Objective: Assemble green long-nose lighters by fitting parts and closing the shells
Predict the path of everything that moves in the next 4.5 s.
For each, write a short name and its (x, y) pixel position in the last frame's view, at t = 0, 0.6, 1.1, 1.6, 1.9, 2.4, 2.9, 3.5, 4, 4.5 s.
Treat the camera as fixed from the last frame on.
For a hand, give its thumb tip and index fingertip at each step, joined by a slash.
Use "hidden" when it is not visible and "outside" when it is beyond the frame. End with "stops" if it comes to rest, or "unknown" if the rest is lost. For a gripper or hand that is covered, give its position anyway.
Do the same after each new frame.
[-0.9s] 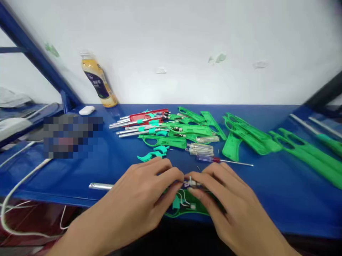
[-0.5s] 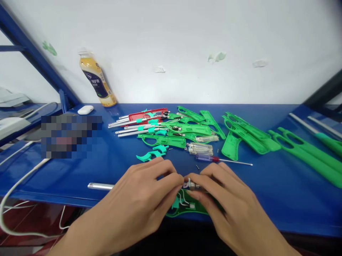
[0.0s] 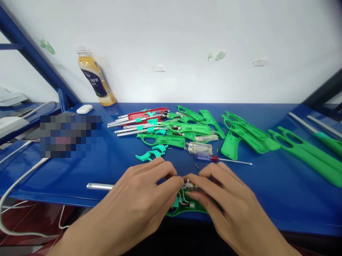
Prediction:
left hand: (175, 187)/(184, 189) (170, 185)/(179, 186) (174, 199)/(173, 199) (171, 202)/(177, 193) (170, 206)/(173, 194) (170, 207)/(175, 194) (172, 206)/(182, 182) (171, 205)/(178, 201) (171, 203)/(180, 197) (171, 206)/(185, 180)
right hand: (191, 189)/(184, 180) (192, 185)/(184, 165) (198, 186)/(191, 180) (198, 185)/(193, 181) (197, 184)/(192, 179) (198, 183)/(194, 180) (198, 183)/(196, 180) (200, 189)/(193, 188) (202, 191)/(194, 190) (202, 184)/(195, 181)

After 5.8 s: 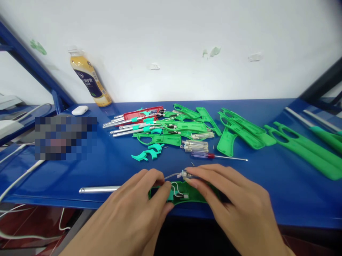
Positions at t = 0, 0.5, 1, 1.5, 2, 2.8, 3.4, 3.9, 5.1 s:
clear fuel tank with valve: (189, 175) (189, 176) (192, 181) (191, 185) (192, 179) (192, 176) (192, 176) (192, 177) (190, 174)
left hand: (163, 197)/(167, 203) (163, 200)/(172, 191) (158, 195)/(167, 197) (159, 191)/(174, 177) (159, 193)/(175, 178) (160, 193)/(174, 187) (162, 190)/(170, 190) (161, 191)/(169, 190) (163, 190)/(170, 187)
right hand: (195, 178)/(188, 172) (195, 178)/(188, 173) (197, 182)/(191, 182) (199, 184)/(189, 184) (198, 179)/(192, 178) (198, 178)/(192, 175) (198, 178)/(192, 175) (198, 178)/(191, 176) (196, 176)/(190, 173)

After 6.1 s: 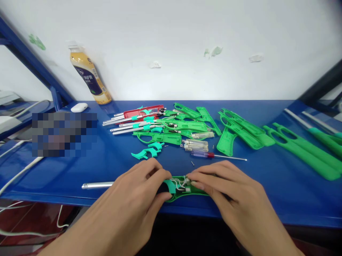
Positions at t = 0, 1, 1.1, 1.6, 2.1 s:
left hand: (171, 189)/(172, 179) (163, 187)/(170, 184) (163, 186)/(169, 183) (162, 185)/(169, 183) (162, 190)/(168, 193)

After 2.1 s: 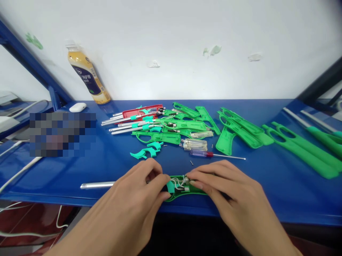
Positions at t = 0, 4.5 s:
clear fuel tank with valve: (189, 180) (197, 181)
left hand: (160, 189)/(166, 193) (123, 147)/(131, 138)
right hand: (198, 178)/(187, 179) (280, 143)/(287, 133)

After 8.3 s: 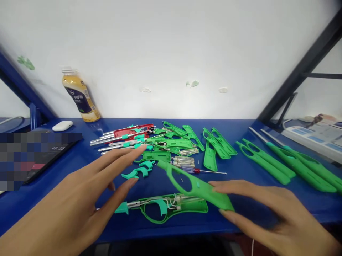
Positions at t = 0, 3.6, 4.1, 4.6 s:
green lighter shell cover: (197, 186) (172, 203) stops
right hand: (225, 212)/(216, 189) (207, 209)/(185, 197) (198, 212)/(184, 203) (187, 211)/(182, 201)

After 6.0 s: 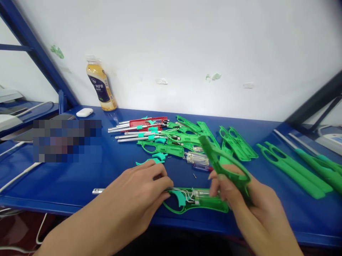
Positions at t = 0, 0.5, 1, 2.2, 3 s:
green lighter shell cover: (227, 168) (187, 177) (184, 171) (195, 170) (226, 173)
left hand: (167, 190)/(172, 195) (161, 186)/(173, 192) (161, 186)/(171, 193) (156, 192)/(173, 198) (155, 193)/(172, 200)
right hand: (216, 179)/(209, 185) (188, 185)/(181, 188) (188, 182)/(188, 189) (194, 180)/(195, 192) (213, 180)/(203, 185)

